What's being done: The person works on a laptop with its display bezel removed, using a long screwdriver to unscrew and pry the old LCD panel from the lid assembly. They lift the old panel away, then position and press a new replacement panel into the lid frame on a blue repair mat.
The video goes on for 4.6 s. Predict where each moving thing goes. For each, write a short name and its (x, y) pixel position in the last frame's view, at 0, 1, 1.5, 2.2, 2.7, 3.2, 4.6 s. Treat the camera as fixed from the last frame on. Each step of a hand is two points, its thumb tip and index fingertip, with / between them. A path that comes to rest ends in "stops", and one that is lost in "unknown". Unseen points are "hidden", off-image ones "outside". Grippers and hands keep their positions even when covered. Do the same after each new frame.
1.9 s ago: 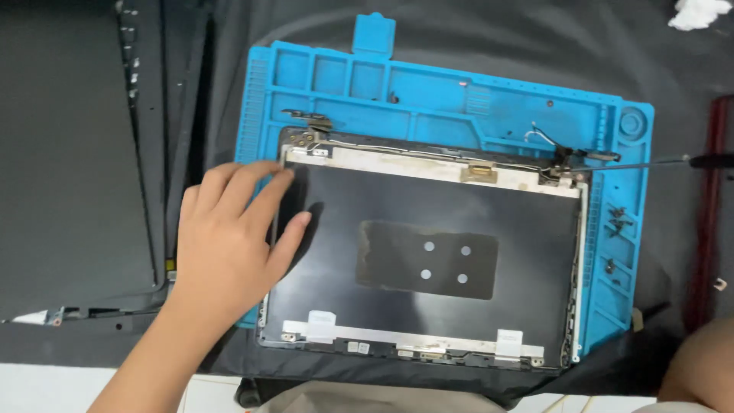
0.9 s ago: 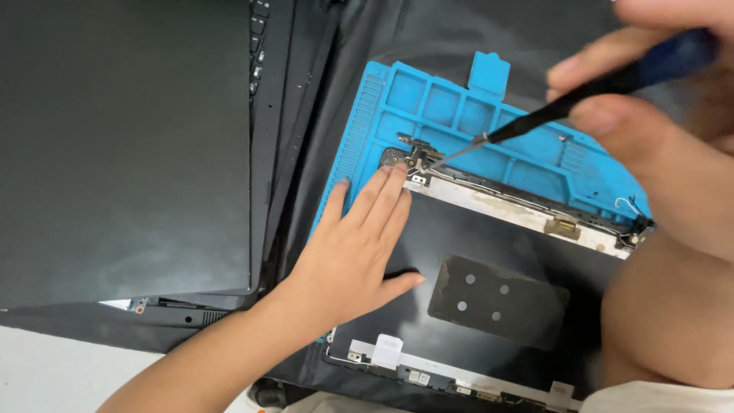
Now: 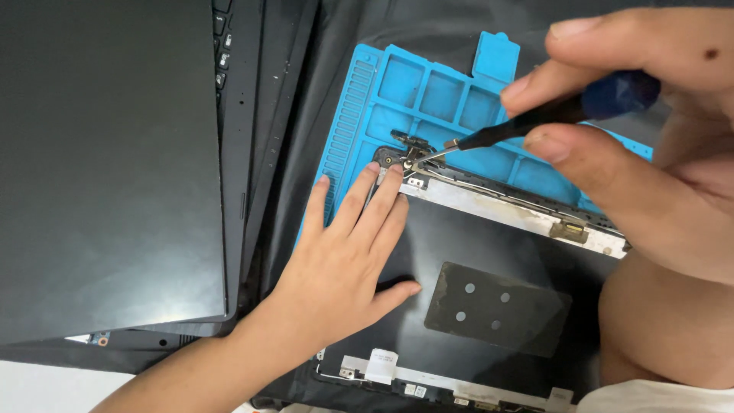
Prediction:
long screwdriver with black and blue handle: (505, 130) (499, 154) (495, 164) (503, 149) (497, 147) (502, 145) outside
right hand: (541, 127)/(578, 36) (527, 174)/(562, 92) (508, 158)/(535, 94) (526, 144)/(540, 93) (504, 142)/(517, 89) (491, 148)/(513, 102) outside

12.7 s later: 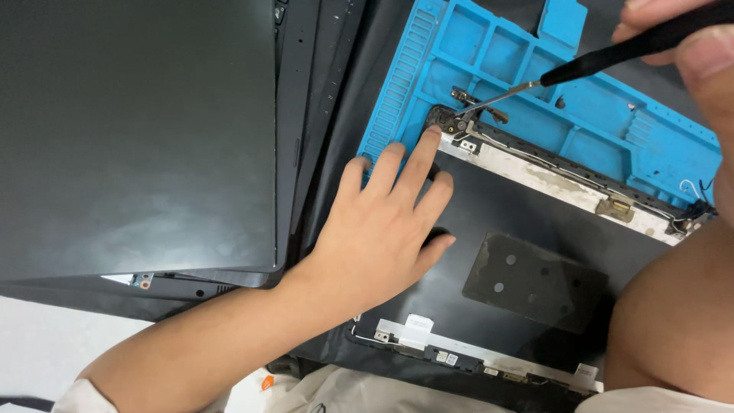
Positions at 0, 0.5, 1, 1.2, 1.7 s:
long screwdriver with black and blue handle: hidden hidden (569, 73) (557, 76) (527, 78)

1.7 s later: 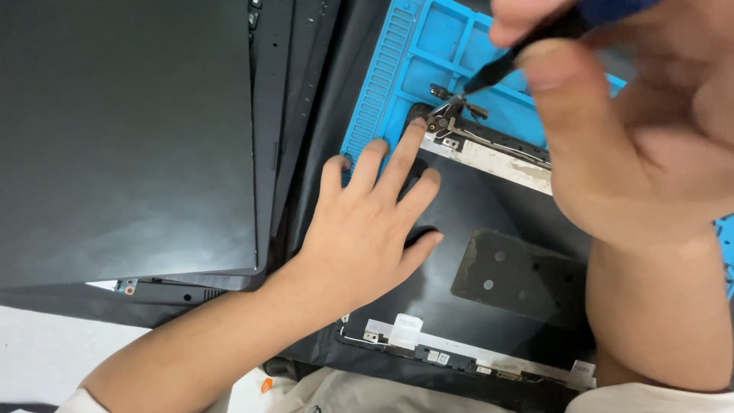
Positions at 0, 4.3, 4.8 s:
long screwdriver with black and blue handle: (495, 71) (645, 241) (600, 316)
left hand: (433, 238)/(428, 176) (436, 232)/(438, 164) (429, 203)/(442, 165)
right hand: (594, 66)/outside (722, 277)/(710, 271) (649, 351)/(681, 363)

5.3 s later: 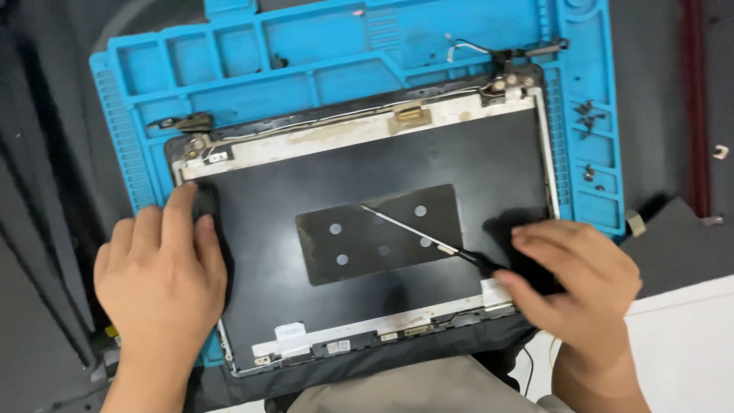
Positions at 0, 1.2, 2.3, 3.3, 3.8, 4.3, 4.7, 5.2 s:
long screwdriver with black and blue handle: (470, 257) (702, 170) (544, 95) (361, 207) (364, 207) (375, 199) (391, 195) (409, 194)
left hand: (204, 219)/(192, 187) (220, 224)/(193, 203) (226, 233)/(200, 201) (232, 267)/(216, 248) (234, 266)/(227, 247) (232, 255)/(218, 244) (231, 259)/(215, 251) (225, 266)/(199, 265)
right hand: (499, 258)/(530, 233) outside/(731, 217) (591, 124)/(632, 108) (413, 194)/(425, 173) (414, 194)/(423, 177) (422, 184)/(441, 167) (441, 175)/(462, 154) (460, 169)/(482, 160)

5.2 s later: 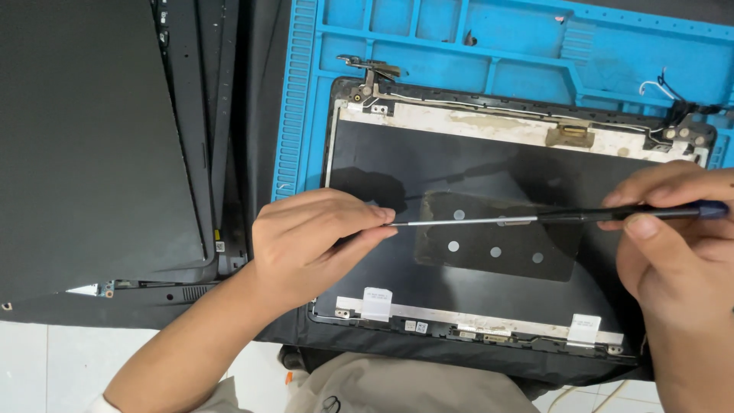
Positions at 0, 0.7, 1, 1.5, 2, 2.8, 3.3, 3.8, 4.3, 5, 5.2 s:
long screwdriver with black and blue handle: (555, 218) (551, 219) (543, 233) (538, 236) (533, 237) (533, 238) (530, 238) (529, 239) (531, 238) (562, 227) (568, 221)
left hand: (393, 227)/(377, 218) (392, 226)/(377, 218) (385, 220)/(379, 218) (387, 218)/(380, 218) (384, 219)/(382, 221) (386, 224)/(388, 223) (386, 225)/(391, 223) (387, 228)/(393, 224) (406, 250)/(402, 215) (387, 225)/(388, 215) (385, 224)/(385, 215)
right hand: (634, 214)/(661, 213) (620, 220)/(655, 217) (625, 257)/(655, 245) (622, 253)/(651, 247) (619, 250)/(635, 238) (623, 250)/(633, 236) (620, 253)/(629, 235) (618, 251)/(624, 230) (626, 253)/(628, 236) (678, 241)/(672, 228) (688, 235)/(682, 223)

